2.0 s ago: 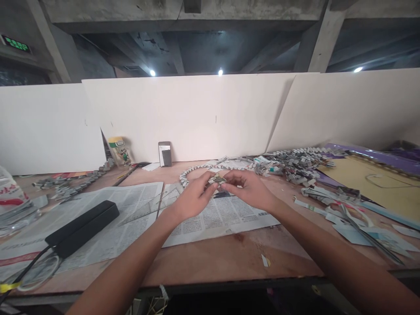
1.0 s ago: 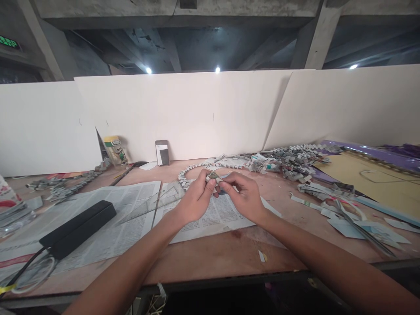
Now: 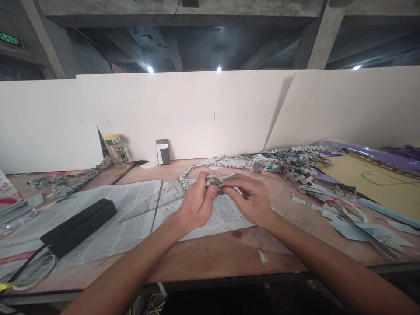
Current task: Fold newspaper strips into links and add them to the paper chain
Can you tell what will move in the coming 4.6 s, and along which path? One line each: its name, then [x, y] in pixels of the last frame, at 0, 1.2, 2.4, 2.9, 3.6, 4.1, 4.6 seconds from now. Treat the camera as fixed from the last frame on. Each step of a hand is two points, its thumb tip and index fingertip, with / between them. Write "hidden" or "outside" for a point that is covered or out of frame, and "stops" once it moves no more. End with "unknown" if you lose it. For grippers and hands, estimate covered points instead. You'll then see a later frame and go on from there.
red utility knife: hidden [217, 181] [217, 181] [219, 179] [208, 161] [214, 179] hidden
newspaper strip with blue patch: hidden hidden [219, 165] [239, 167] [226, 186] [247, 180] [218, 168]
newspaper piece with red line: hidden hidden [217, 170] [237, 170] [213, 183] [222, 185] [212, 159]
left hand: [216, 185]/[214, 189] [222, 201]/[215, 208] [204, 201]/[195, 207] [217, 185]/[212, 183] [208, 170]/[204, 172] [215, 179]/[209, 178] [210, 164]/[213, 166]
right hand: [225, 189]/[221, 190] [225, 195]/[219, 194] [224, 166]/[226, 164] [235, 156]/[238, 160] [217, 176]/[222, 178] [240, 170]/[239, 168] [227, 170]/[237, 174]

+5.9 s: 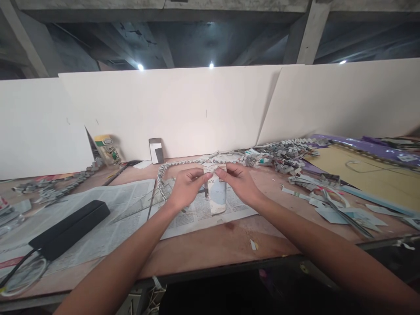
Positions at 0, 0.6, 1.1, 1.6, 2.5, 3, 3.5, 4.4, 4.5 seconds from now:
newspaper strip with blue patch: [217, 189] [216, 190] [216, 190] [216, 190] [214, 189] [214, 198] [210, 186] [203, 167] [205, 175]
left hand: [212, 174]/[201, 186] [212, 173]/[212, 181] [212, 173]/[212, 180] [211, 173]/[213, 179] [208, 169]/[209, 171] [206, 167]/[208, 172] unknown
right hand: [217, 171]/[224, 180] [217, 172]/[222, 179] [217, 172]/[223, 180] [219, 170]/[223, 179] [220, 170]/[217, 177] [213, 180]/[213, 190] [219, 174]/[218, 180] [221, 168]/[225, 173] [224, 167]/[228, 170]

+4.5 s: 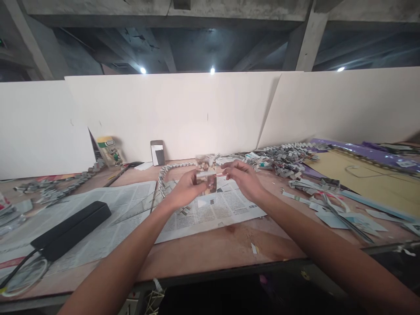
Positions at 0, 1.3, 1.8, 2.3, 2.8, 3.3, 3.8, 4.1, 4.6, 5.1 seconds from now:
newspaper strip with blue patch: [207, 178] [212, 177] [212, 184] [211, 178] [212, 169] [199, 175] [211, 183] [206, 189] [208, 195] [209, 199]
left hand: [213, 182]/[213, 181] [205, 174]/[207, 180] [211, 183]/[213, 184] [201, 177]/[203, 179] [190, 161]/[192, 160] [202, 172]/[208, 170] [206, 187]/[213, 190] [216, 191]/[216, 195] [219, 197]/[213, 200] [219, 203]/[214, 204]
right hand: [225, 170]/[229, 173] [224, 170]/[225, 169] [217, 183]/[212, 184] [223, 175]/[218, 172] [222, 167]/[220, 169] [209, 183]/[211, 183] [218, 177]/[211, 174] [218, 179]/[211, 174] [213, 183]/[215, 185] [211, 186]/[214, 186]

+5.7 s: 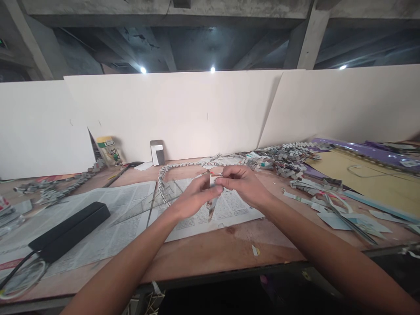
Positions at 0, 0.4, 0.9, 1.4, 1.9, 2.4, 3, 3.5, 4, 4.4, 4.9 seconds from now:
newspaper strip with blue patch: [213, 194] [214, 194] [207, 193] [196, 177] [216, 176] [206, 189] [208, 182] [212, 183] [215, 179] [215, 176] [217, 176]
left hand: [223, 189]/[223, 191] [213, 173]/[212, 176] [208, 165]/[207, 171] [187, 154]/[189, 160] [214, 173]/[215, 181] [212, 187]/[202, 195] [205, 190]/[207, 199] [198, 188]/[207, 187] [214, 185]/[211, 182] [217, 180]/[221, 190] [220, 181]/[219, 195]
right hand: [217, 181]/[224, 186] [219, 175]/[219, 180] [210, 185]/[212, 192] [208, 183]/[203, 180] [212, 183]/[216, 188] [221, 176]/[224, 179] [221, 176]/[222, 181] [221, 180]/[214, 180] [220, 182]/[218, 181] [221, 177]/[216, 178] [221, 175]/[221, 182]

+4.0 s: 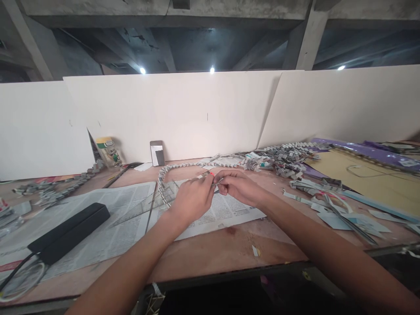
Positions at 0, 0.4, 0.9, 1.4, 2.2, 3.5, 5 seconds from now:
newspaper strip with blue patch: [215, 179] [215, 176] [216, 176] [218, 173] [229, 166] [219, 176] [219, 177]
left hand: [213, 186]/[211, 183] [216, 181]/[220, 191] [219, 181]/[219, 196] [218, 182]/[218, 193] [217, 183]/[216, 195] [219, 183]/[222, 192] [218, 184]/[219, 194]
right hand: [220, 182]/[218, 182] [221, 178]/[216, 178] [221, 176]/[220, 183] [225, 170]/[228, 177] [242, 155]/[243, 160] [219, 178]/[226, 187] [214, 179]/[219, 194]

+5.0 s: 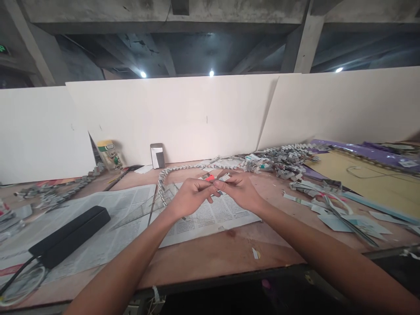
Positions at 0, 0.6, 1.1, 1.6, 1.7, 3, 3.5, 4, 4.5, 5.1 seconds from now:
newspaper strip with blue patch: [219, 179] [219, 169] [217, 171] [212, 176] [211, 176] [212, 186] [208, 175] [207, 175] [210, 187] [210, 187]
left hand: [218, 186]/[219, 196] [197, 187]/[201, 195] [213, 178]/[215, 188] [212, 178]/[214, 185] [211, 178]/[213, 180] [216, 190]/[220, 186] [209, 181]/[208, 172] [209, 181]/[198, 159] [207, 182]/[212, 178] [211, 183]/[211, 184]
right hand: [214, 182]/[219, 196] [229, 158]/[240, 173] [227, 156]/[232, 169] [214, 176]/[214, 181] [214, 177]/[213, 181] [221, 182]/[213, 182] [219, 176]/[218, 171] [209, 188]/[210, 178] [215, 177]/[220, 185] [212, 183]/[212, 183]

